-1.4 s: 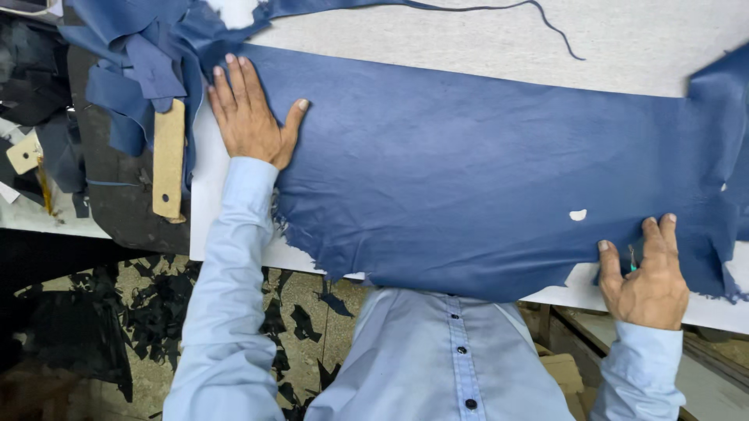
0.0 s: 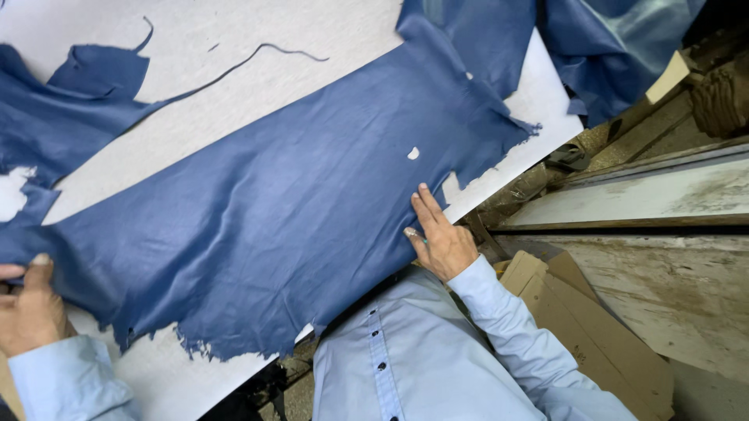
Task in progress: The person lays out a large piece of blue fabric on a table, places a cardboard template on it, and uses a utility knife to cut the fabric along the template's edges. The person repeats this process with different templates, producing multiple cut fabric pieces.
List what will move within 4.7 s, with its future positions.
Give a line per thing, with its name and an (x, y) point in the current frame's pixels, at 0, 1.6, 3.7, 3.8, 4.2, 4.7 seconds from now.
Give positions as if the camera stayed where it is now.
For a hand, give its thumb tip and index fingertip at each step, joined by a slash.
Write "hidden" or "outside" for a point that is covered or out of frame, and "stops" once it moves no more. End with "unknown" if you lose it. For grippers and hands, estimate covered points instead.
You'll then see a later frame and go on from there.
large blue leather sheet: (357, 199) (249, 220) (263, 224) (271, 215) (280, 201) (273, 210)
teal utility knife: hidden hidden hidden (419, 12) (475, 57) (498, 111)
left hand: (45, 256)/(19, 261) (177, 251)/(70, 242) (386, 122)/(328, 84) (406, 139)/(347, 99) (494, 158)/(463, 102) (423, 118)/(375, 68)
right hand: (409, 233)/(417, 196) (449, 147)/(474, 134) unknown

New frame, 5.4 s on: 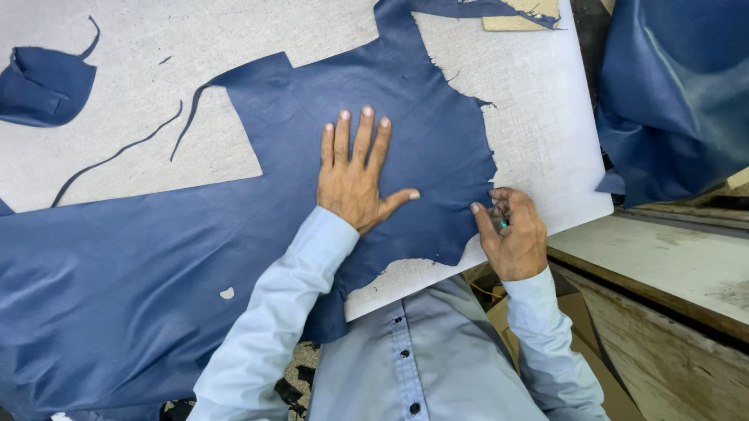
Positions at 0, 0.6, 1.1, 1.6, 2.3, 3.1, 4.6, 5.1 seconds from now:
teal utility knife: (503, 222) (461, 231) (414, 199) (423, 198) (7, 106) (3, 67) (240, 160) (224, 170)
long ragged blue leather scrap: outside outside outside outside outside (18, 212) stops
left hand: (418, 196)/(383, 121) (375, 212)/(327, 156) (355, 286)/(325, 240) outside outside outside outside outside
right hand: (476, 206)/(495, 193) (435, 215)/(431, 220) (395, 209)/(393, 213) (384, 185)/(397, 200) outside outside/(13, 90) (208, 166)/(223, 159) (197, 179)/(211, 171)

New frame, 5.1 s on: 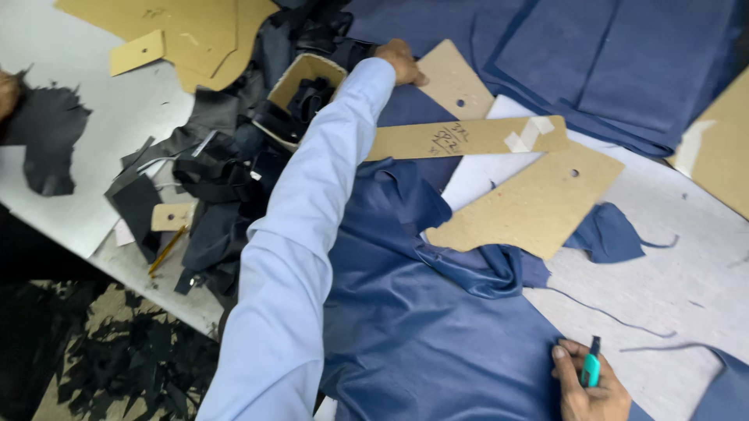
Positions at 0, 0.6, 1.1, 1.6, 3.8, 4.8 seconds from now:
teal utility knife: (591, 367) (596, 357) (582, 376) outside outside outside
wide cardboard template with taped tip: (452, 82) (408, 26) (418, 55) outside outside outside
cut blue leather panel: (407, 111) (407, 111) (407, 111) (407, 111) hidden (609, 375)
left hand: (439, 78)/(418, 57) outside (439, 83)/(435, 53) outside unknown
right hand: (556, 342)/(563, 343) (558, 332)/(564, 335) (557, 361)/(570, 351) outside outside outside

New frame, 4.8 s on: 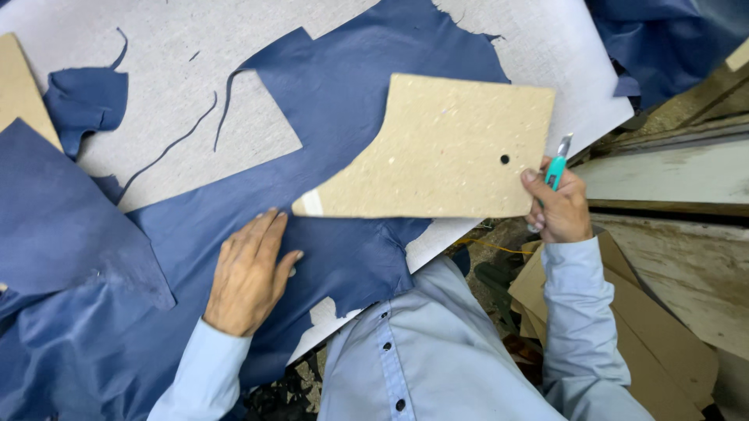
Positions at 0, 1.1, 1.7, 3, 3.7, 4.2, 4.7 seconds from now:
teal utility knife: (557, 167) (446, 299) (484, 232) (504, 148) (526, 163) (492, 185) (493, 185)
wide cardboard template with taped tip: (451, 152) (312, 170) (353, 277) (389, 117) (391, 120) (386, 112) (388, 108)
left hand: (295, 252)/(278, 214) (297, 260)/(285, 231) (317, 236)/(315, 230) (341, 151)/(313, 101) (334, 151)/(309, 100) (344, 146)/(311, 102) (333, 138)/(311, 97)
right hand: (523, 172)/(520, 166) (425, 308)/(415, 286) (473, 261)/(466, 229) (481, 162)/(478, 164) (513, 164)/(509, 148) (476, 190)/(480, 161) (477, 189)/(481, 161)

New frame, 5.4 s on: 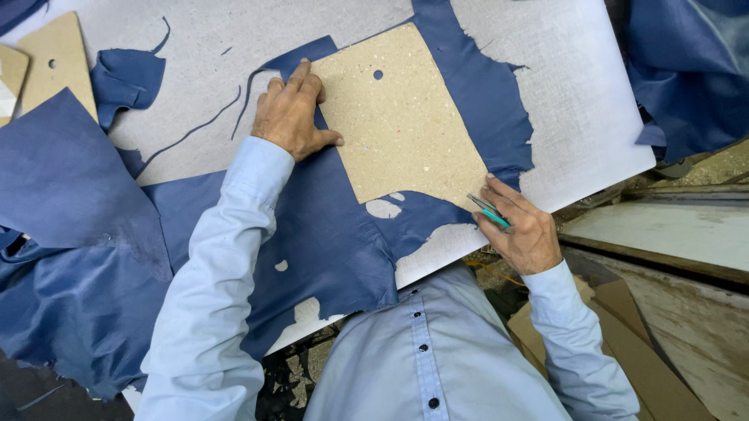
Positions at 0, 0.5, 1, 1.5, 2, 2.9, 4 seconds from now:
teal utility knife: (493, 215) (488, 215) (541, 212) (509, 220) (505, 221) (505, 222) (544, 222)
left hand: (341, 143)/(321, 98) (338, 145)/(316, 100) (328, 144)/(310, 99) (331, 153)/(309, 98) (340, 157)/(319, 94) (346, 163)/(323, 97) (431, 175)/(405, 115)
right hand: (478, 217)/(485, 190) (475, 217)/(482, 189) (515, 211)/(519, 188) (486, 229)/(504, 202) (484, 224)/(498, 198) (484, 226)/(497, 199) (518, 217)/(525, 213)

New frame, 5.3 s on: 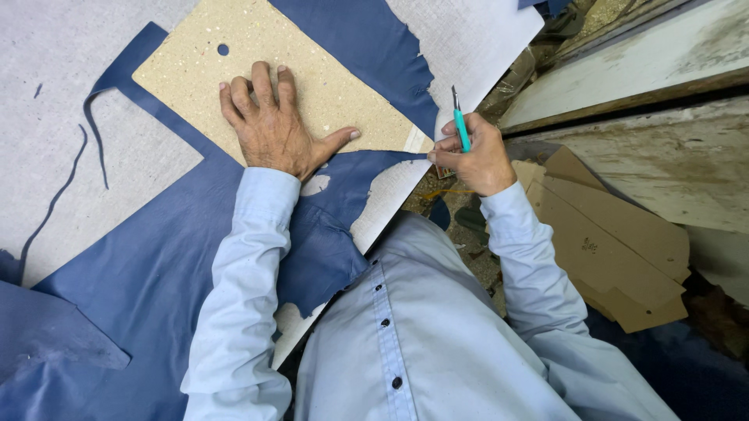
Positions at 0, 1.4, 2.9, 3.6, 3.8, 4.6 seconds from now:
teal utility knife: (461, 126) (441, 147) outside (444, 36) (469, 106) (443, 98)
left hand: (356, 135)/(280, 71) (284, 131)/(224, 82) (317, 109)/(245, 62) (326, 110)/(256, 52) (318, 115)/(250, 57) (314, 113)/(247, 62)
right hand: (433, 155)/(448, 132) (429, 145)/(431, 129) outside (420, 42)/(427, 26) (446, 108)/(455, 104) (424, 120)/(439, 122)

